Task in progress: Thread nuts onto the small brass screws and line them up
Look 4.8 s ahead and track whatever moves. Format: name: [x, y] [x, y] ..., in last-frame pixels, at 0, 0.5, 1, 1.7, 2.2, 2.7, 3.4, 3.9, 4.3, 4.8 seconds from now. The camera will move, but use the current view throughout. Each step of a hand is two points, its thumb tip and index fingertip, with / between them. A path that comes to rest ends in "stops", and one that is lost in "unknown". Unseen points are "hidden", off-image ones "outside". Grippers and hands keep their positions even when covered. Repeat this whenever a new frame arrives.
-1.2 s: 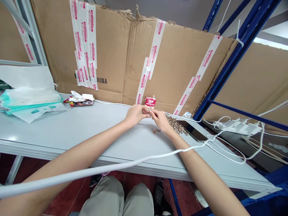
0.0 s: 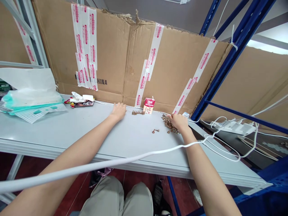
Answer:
small brass screw: [153, 131] [152, 130] [150, 117] [148, 114] [147, 115] [149, 113] stops
left hand: [126, 110]/[126, 106] [116, 110]/[117, 111] [119, 109]/[118, 109] [148, 114]/[147, 113] [148, 115]/[147, 115] [150, 111]/[150, 114] [148, 118]/[148, 118] [149, 115]/[148, 118] [149, 117]/[148, 117] [149, 119]/[148, 115]
right hand: [167, 115]/[171, 120] [151, 132]/[152, 131] [151, 119]/[149, 119] [150, 115]/[150, 115] [148, 116]/[148, 115] [149, 113]/[150, 113] [149, 117]/[149, 119] stops

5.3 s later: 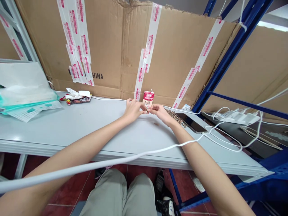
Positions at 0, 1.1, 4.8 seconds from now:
left hand: [148, 112]/[147, 111] [145, 110]/[143, 109] [112, 106]/[114, 105]

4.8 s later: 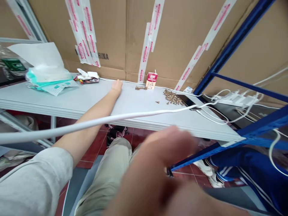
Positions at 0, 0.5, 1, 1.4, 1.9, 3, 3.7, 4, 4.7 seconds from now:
small brass screw: [158, 102] [158, 102] [158, 102] [158, 102] [149, 84] [145, 82] [146, 80] [146, 81] [146, 83]
left hand: [119, 85]/[121, 84] [119, 84]/[121, 84] [126, 80]/[127, 82] [136, 82]/[135, 81] [142, 81]/[141, 81] [146, 81]/[145, 81] stops

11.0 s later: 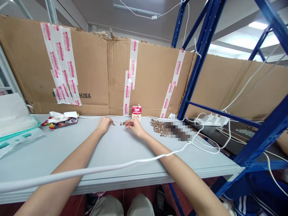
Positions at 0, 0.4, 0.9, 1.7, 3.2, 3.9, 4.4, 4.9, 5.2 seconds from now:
small brass screw: [114, 125] [114, 125] [114, 125] [125, 126] [128, 123] stops
left hand: [111, 123]/[113, 123] [110, 123]/[111, 122] [119, 115]/[118, 116] [130, 120]/[128, 123] [132, 118]/[131, 119] [132, 117]/[131, 118] [134, 117]/[133, 117] [135, 121]/[133, 121] [133, 119]/[133, 124]
right hand: [126, 128]/[125, 126] [129, 126]/[128, 124] [129, 124]/[128, 123] [132, 120]/[131, 121] [133, 119]/[131, 118] [132, 119]/[130, 121] unknown

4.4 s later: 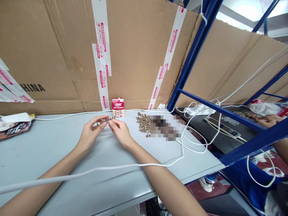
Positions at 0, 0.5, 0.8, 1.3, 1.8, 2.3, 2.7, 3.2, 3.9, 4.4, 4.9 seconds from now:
small brass screw: [108, 122] [108, 124] [107, 123] [108, 124] [107, 126] [107, 127] [108, 127] [110, 126] [98, 126] stops
small brass screw: [148, 136] [148, 136] [148, 136] [148, 136] [148, 136] [148, 136] [148, 136] [148, 136] [148, 136] [146, 136] [114, 136]
left hand: [108, 123]/[109, 120] [110, 127]/[109, 124] [108, 124]/[110, 129] [108, 125]/[110, 130] [109, 126]/[109, 130] [108, 127]/[109, 129] [107, 127]/[108, 127] [108, 127]/[109, 127] [93, 129]/[94, 122] [96, 128]/[96, 128] [95, 124]/[93, 120]

